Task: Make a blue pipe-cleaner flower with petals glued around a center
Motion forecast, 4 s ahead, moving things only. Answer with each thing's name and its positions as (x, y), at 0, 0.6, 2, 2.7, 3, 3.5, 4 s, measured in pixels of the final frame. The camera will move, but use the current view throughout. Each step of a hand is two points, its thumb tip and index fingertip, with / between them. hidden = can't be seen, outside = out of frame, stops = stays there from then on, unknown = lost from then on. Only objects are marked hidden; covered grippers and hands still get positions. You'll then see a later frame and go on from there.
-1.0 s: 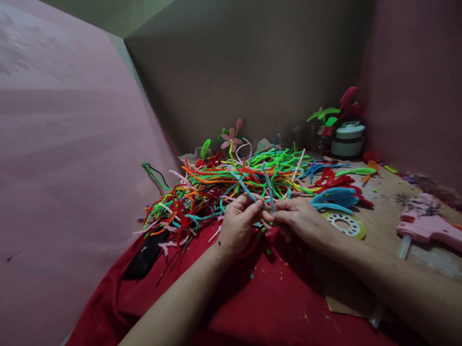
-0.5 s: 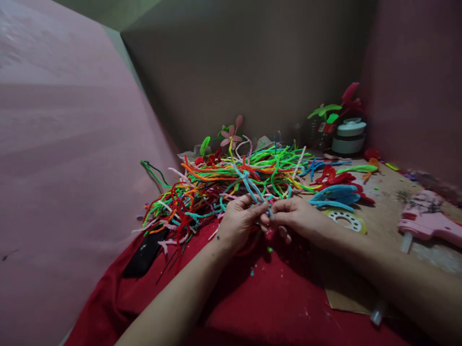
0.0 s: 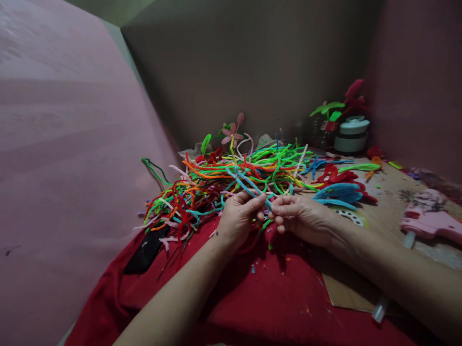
light blue pipe-cleaner petal: (254, 190) (253, 191) (262, 200) (266, 198) (268, 201) (263, 206) (266, 198)
left hand: (267, 196)/(265, 199) (264, 198)/(262, 198) (271, 202)/(266, 205) (268, 207)/(275, 204) (269, 212)/(267, 214) stops
right hand: (270, 212)/(275, 210) (270, 213)/(271, 205) (268, 210)/(271, 218) (271, 208)/(275, 213) (271, 214)/(277, 222) (275, 215)/(274, 222) (270, 212)/(273, 222)

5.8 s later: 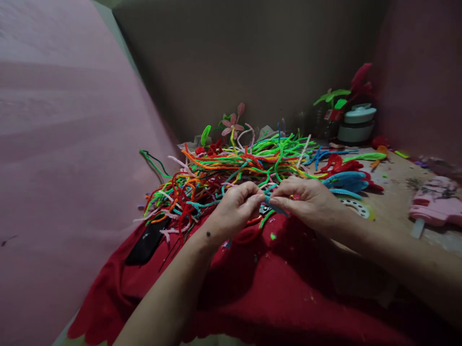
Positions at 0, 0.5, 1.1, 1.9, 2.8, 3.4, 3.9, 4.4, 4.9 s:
light blue pipe-cleaner petal: (269, 200) (273, 205) (277, 218) (278, 199) (284, 189) (290, 186) (288, 184) (297, 176) (302, 171)
scissors with red and yellow handles: (260, 211) (260, 211) hidden hidden hidden hidden hidden (259, 213) (250, 216)
left hand: (267, 197)/(264, 205) (270, 199)/(267, 206) (271, 201)/(268, 205) (278, 195)/(268, 201) (282, 201)/(279, 203) (271, 202)/(272, 204) (270, 202)/(271, 203) (254, 218)/(253, 219) (252, 220)/(251, 213)
right hand: (269, 200)/(271, 209) (268, 207)/(275, 216) (268, 217)/(278, 220) (272, 194)/(277, 197) (279, 182)/(283, 184) (274, 197)/(280, 200) (277, 197)/(278, 201) (283, 185)/(286, 187) (289, 180)/(292, 180)

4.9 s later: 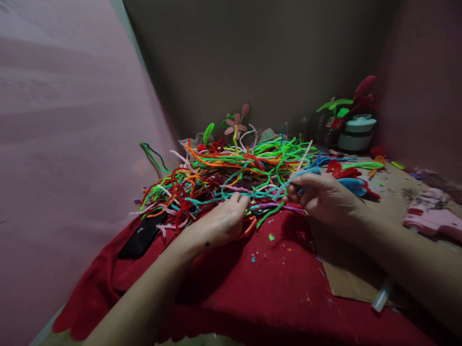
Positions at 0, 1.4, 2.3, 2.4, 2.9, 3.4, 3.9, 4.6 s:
light blue pipe-cleaner petal: (305, 174) (296, 183) (294, 188) (294, 189) (291, 186) (287, 198) (296, 188) (295, 190)
scissors with red and yellow handles: (250, 215) (250, 210) (258, 208) (258, 208) (249, 202) (254, 190) (245, 193) (249, 218)
left hand: (251, 220)/(250, 213) (239, 219)/(255, 205) (243, 220)/(260, 205) (244, 221)/(261, 206) (259, 223)/(257, 203) (279, 204)/(258, 183) (241, 208)/(248, 189) (237, 232)/(249, 220)
right hand: (292, 182)/(295, 183) (284, 192)/(287, 194) (284, 202)/(281, 199) (283, 202)/(281, 200) (279, 198)/(281, 200) (274, 204)/(275, 203) (279, 189)/(278, 190) (278, 191)/(276, 192)

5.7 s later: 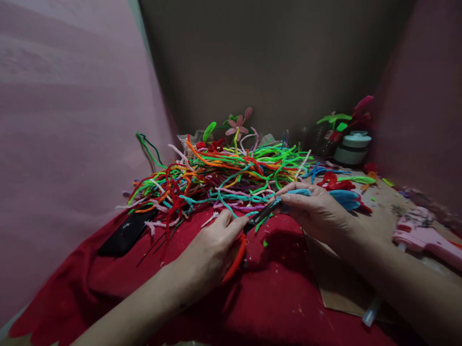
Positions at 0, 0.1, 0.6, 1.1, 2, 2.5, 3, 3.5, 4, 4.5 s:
light blue pipe-cleaner petal: (293, 193) (293, 194) (290, 201) (289, 213) (283, 207) (279, 216) (290, 214) (270, 216) (282, 217) (287, 218)
scissors with red and yellow handles: (249, 225) (249, 225) (248, 230) (250, 234) (246, 204) (249, 199) (255, 195) (246, 196) (247, 197) (249, 211)
left hand: (238, 239)/(253, 222) (238, 239)/(252, 222) (233, 240)/(250, 230) (234, 244)/(251, 227) (269, 224)/(261, 205) (269, 223)/(261, 198) (278, 217)/(269, 196) (271, 209)/(260, 190) (261, 217)/(259, 198) (239, 231)/(255, 208)
right hand: (281, 196)/(281, 195) (281, 198)/(280, 196) (282, 208)/(280, 208) (283, 222)/(282, 227) (271, 215)/(271, 213) (274, 218)/(269, 221) (276, 212)/(272, 214) (270, 220)/(264, 215) (277, 199)/(272, 199) (279, 195)/(275, 196)

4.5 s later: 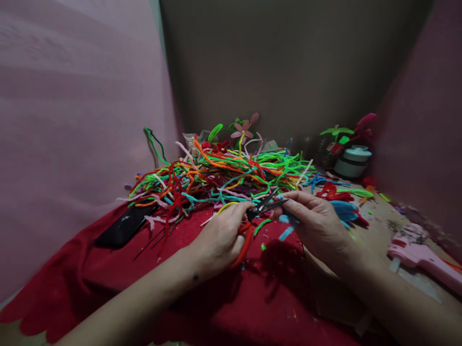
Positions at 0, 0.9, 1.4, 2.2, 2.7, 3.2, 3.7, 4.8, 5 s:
light blue pipe-cleaner petal: (288, 223) (291, 222) (289, 223) (286, 217) (282, 214) (276, 224) (279, 235) (269, 201) (270, 202)
scissors with red and yellow handles: (251, 213) (261, 219) (263, 217) (245, 203) (235, 210) stops
left hand: (239, 233)/(257, 212) (258, 239)/(273, 224) (261, 238)/(271, 235) (249, 220)/(252, 205) (282, 214)/(280, 218) (276, 218)/(275, 216) (285, 238)/(282, 233) (268, 195)/(261, 198) (263, 189)/(254, 195)
right hand: (282, 200)/(277, 201) (278, 208)/(277, 208) (277, 210)/(278, 212) (279, 205)/(278, 204) (280, 202)/(281, 200) (278, 207)/(278, 202) (284, 202)/(283, 202) (272, 213)/(271, 224) (271, 214)/(270, 226)

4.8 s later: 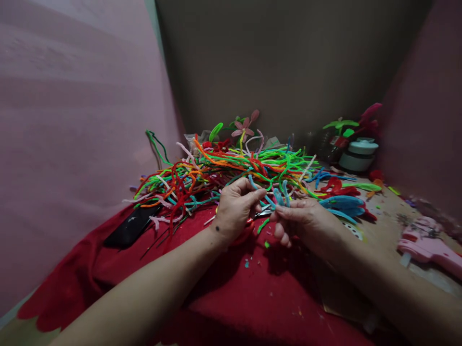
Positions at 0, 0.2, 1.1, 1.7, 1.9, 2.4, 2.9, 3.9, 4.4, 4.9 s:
light blue pipe-cleaner petal: (271, 198) (272, 199) (275, 203) (277, 206) (278, 209) (282, 207) (279, 210) (278, 209) (284, 208) (277, 205)
left hand: (268, 192)/(262, 195) (263, 186)/(255, 192) (275, 208)/(272, 221) (287, 209)/(289, 223) (289, 211)/(286, 228) (288, 213)/(287, 229) (288, 216)/(281, 232) (286, 214)/(284, 228) (284, 215)/(278, 233) (277, 207)/(281, 220)
right hand: (274, 210)/(273, 221) (273, 210)/(272, 223) (278, 197)/(281, 215) (280, 201)/(279, 205) (281, 196)/(286, 212) (282, 199)/(279, 204) (278, 201)/(277, 207) (279, 200)/(283, 210) (285, 191)/(292, 205) (284, 194)/(278, 193)

